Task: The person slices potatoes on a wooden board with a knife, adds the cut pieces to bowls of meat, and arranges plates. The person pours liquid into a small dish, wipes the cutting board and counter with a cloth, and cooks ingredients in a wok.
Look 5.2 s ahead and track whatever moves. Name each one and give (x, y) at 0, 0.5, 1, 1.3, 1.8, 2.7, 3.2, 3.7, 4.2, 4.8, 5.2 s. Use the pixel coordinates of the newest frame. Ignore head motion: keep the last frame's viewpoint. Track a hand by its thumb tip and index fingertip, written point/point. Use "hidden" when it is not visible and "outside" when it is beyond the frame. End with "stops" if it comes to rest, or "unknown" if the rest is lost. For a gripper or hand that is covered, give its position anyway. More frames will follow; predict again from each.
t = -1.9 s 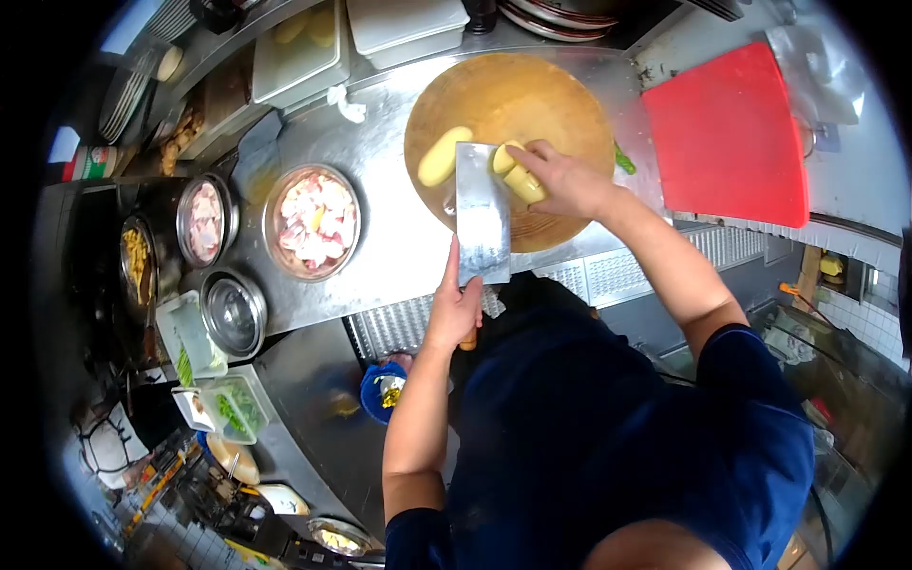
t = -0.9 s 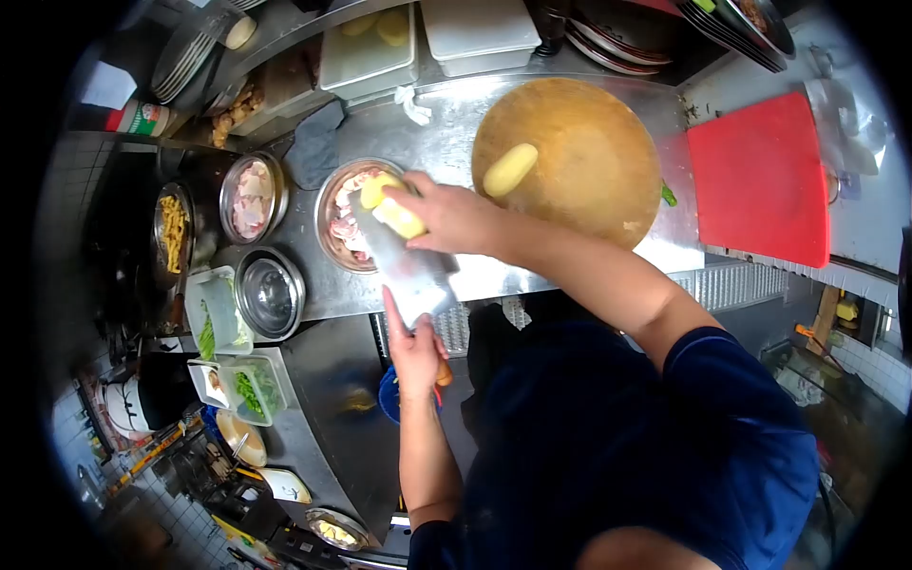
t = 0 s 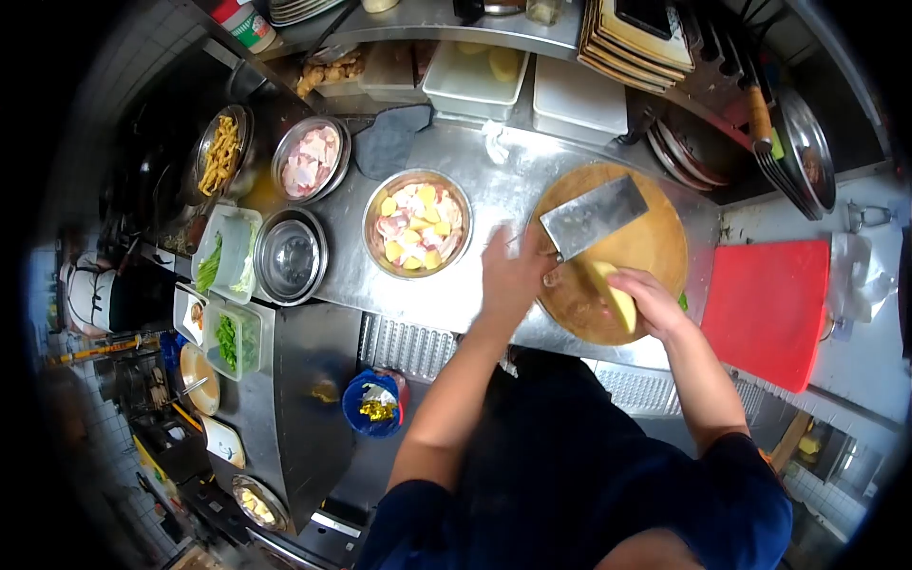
cut potato pieces: (416, 231) (421, 224) (324, 433) (250, 519) (244, 517) hidden hidden hidden hidden hidden (250, 518)
steel bowl of meat and potatoes: (418, 224) (417, 228) (319, 432) (247, 520) (243, 517) hidden hidden hidden hidden hidden (250, 517)
large round ceramic dish with flower pattern: hidden hidden hidden hidden hidden (713, 160) (713, 160) (682, 161) (691, 159) (725, 180) (670, 266)
left hand: (527, 264)/(516, 236) (412, 263)/(404, 256) (344, 459)/(337, 450) (273, 531)/(271, 529) (264, 522)/(267, 516) (375, 381)/(374, 367) (466, 360)/(460, 349) (466, 424)/(463, 419) (485, 416)/(482, 414) (497, 412)/(492, 403) (499, 400)/(486, 381)
right hand: (606, 274)/(595, 276) (483, 118)/(494, 109) (512, 234)/(517, 207) (391, 332)/(397, 304) (330, 384)/(331, 357) (722, 304)/(725, 288) (772, 223)/(764, 225) (728, 160)/(735, 157) (747, 160)/(743, 160) (762, 212)/(758, 209) (728, 314)/(724, 290)

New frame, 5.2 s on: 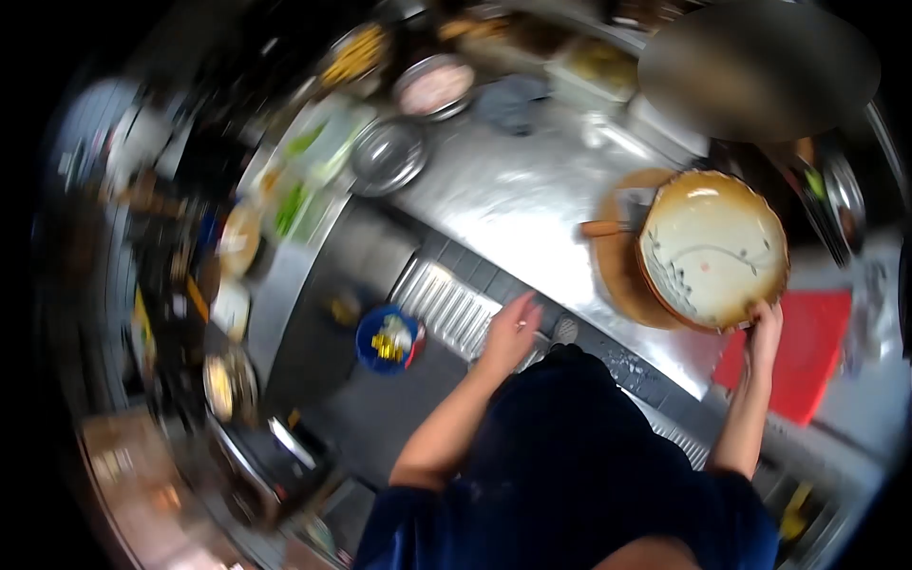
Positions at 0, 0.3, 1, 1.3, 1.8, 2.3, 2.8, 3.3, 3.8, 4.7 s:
cut potato pieces: (218, 386) (218, 386) (218, 386) (218, 386) (217, 387) (227, 387) (220, 387) (187, 384) (204, 351) (203, 350)
steel bowl of meat and potatoes: (219, 386) (219, 386) (219, 386) (219, 386) (217, 387) (228, 387) (222, 388) (187, 383) (203, 351) (202, 350)
steel bowl of meat and potatoes: hidden (230, 383) (230, 383) (230, 383) (230, 383) (230, 381) (224, 383) (193, 373) (208, 344) hidden
large round ceramic dish with flower pattern: (712, 249) (478, 289) (308, 331) (286, 320) (272, 320) (271, 325) (247, 342) (217, 373) (225, 382) (245, 383)
left hand: (537, 314)/(530, 295) (431, 329)/(450, 319) (351, 346)/(358, 338) (293, 367)/(307, 360) (224, 414)/(234, 411) (237, 408)/(238, 402) (230, 411)/(232, 404) (197, 405)/(198, 398) (207, 374)/(209, 368) (229, 408)/(229, 406)
right hand: (754, 303)/(753, 283) (514, 315)/(517, 280) (274, 354)/(268, 324) (277, 304)/(283, 289) (284, 310)/(282, 300) (287, 340)/(290, 325) (263, 352)/(262, 340) (227, 369)/(227, 357) (234, 371)/(240, 355) (247, 297)/(248, 289)

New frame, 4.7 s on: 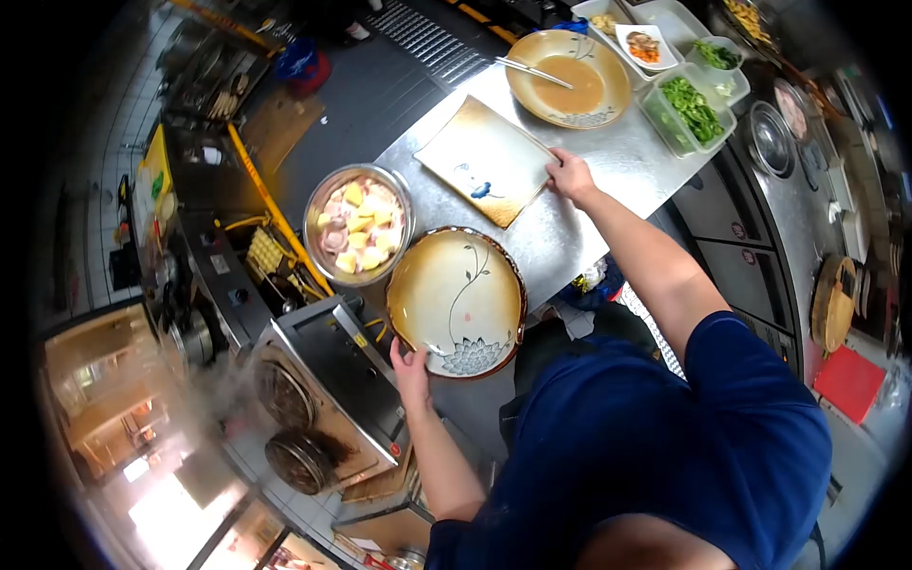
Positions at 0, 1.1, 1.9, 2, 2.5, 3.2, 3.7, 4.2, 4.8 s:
cut potato pieces: (359, 225) (357, 226) (351, 237) stops
steel bowl of meat and potatoes: (358, 224) (357, 225) (349, 237) stops
left hand: (421, 347)/(403, 338) (355, 276)/(354, 265) (335, 284)/(341, 279) (337, 294)/(343, 289) (382, 340)/(383, 332) (423, 381)/(398, 381) (534, 455)/(519, 454) (490, 451)/(476, 444) (477, 435)/(476, 431)
right hand: (548, 167)/(544, 153) (504, 304)/(515, 284) (528, 211)/(534, 224) (527, 211)/(534, 215) (539, 214)/(542, 219) (545, 303)/(544, 275) (647, 372)/(642, 381) (681, 380)/(687, 363) (660, 433)/(672, 418)

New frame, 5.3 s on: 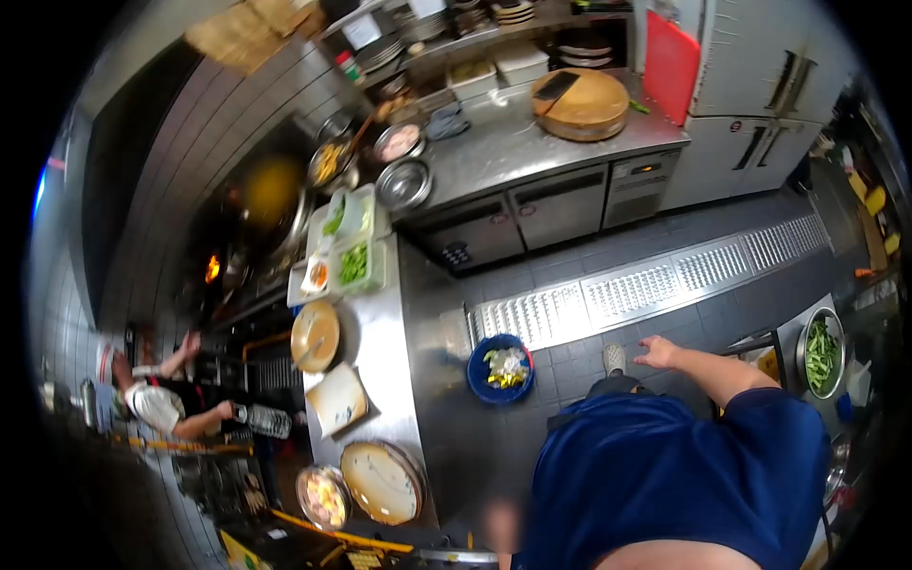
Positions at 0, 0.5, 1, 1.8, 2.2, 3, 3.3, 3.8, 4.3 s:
glass teapot with black lid and handle: hidden (477, 13) (477, 13) (464, 10) (464, 8) (451, 73) (465, 29) (522, 6) (532, 6)
small clear drinking glass: hidden hidden hidden (479, 13) (479, 13) (471, 19) (488, 45) (528, 50) (535, 51)
left hand: (514, 502)/(511, 502) (564, 360)/(560, 361) (500, 171)/(487, 165) (456, 20)/(453, 22) (448, 24)/(446, 28) (434, 106)/(430, 108) (446, 60)/(439, 62) (505, 27)/(491, 27) (518, 24)/(507, 22)
right hand: (635, 361)/(642, 343) (707, 291)/(713, 285) (698, 278)/(706, 277) (624, 127)/(631, 123) (559, 63)/(558, 58) (465, 27)/(475, 18) (488, 52)/(484, 44) (529, 58)/(524, 46) (536, 60)/(532, 48)

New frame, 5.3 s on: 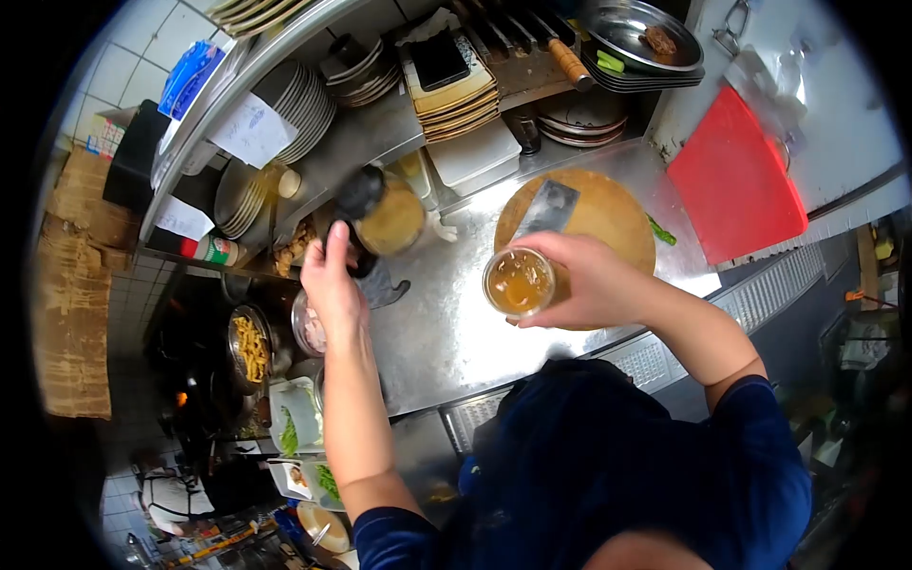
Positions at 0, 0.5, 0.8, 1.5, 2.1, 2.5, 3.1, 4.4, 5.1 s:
glass teapot with black lid and handle: (380, 211) (334, 142) stops
small clear drinking glass: (522, 282) (548, 501) (582, 552) (493, 499) (422, 458) (619, 340) (677, 293) (415, 86) (425, 104)
gray cleaning cloth: (379, 286) (379, 286) (379, 286) (379, 286) (379, 286) (379, 286) (369, 265) (364, 282) (381, 253)
left hand: (341, 225)/(342, 242) (309, 145)/(318, 159) (325, 189)/(297, 194) (404, 337)/(377, 330) (407, 329)/(383, 319) (397, 304)/(367, 290) (380, 266)/(355, 262) (346, 277)/(345, 283) (403, 237)/(399, 239)
right hand: (527, 319)/(505, 250) (551, 475)/(480, 412) (519, 513)/(465, 470) outside unknown

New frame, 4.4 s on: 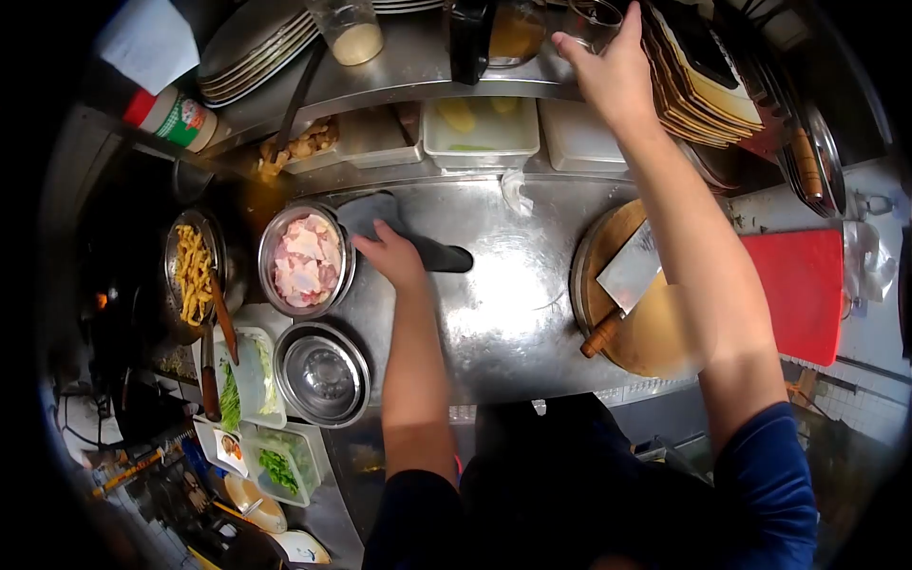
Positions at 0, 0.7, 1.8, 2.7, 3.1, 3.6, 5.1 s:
small clear drinking glass: (591, 23) (583, 48) hidden hidden hidden hidden hidden
gray cleaning cloth: (398, 234) (426, 197) (429, 222) (559, 365) (596, 391) (699, 352) (401, 359)
crumpled white tissue: (516, 194) (521, 195) (713, 360) (691, 413) (721, 428) (756, 462) (689, 433)
left hand: (376, 219)/(364, 225) (465, 188)/(457, 188) (430, 224)/(432, 197) (587, 381)/(586, 355) (603, 399)/(617, 393) (699, 354)/(701, 339) (397, 347)/(382, 341)
right hand: (554, 43)/(622, 8) (528, 210)/(521, 199) (704, 370)/(709, 358) (684, 420)/(687, 407) (713, 435)/(717, 426) (748, 467)/(752, 460) (683, 439)/(683, 431)

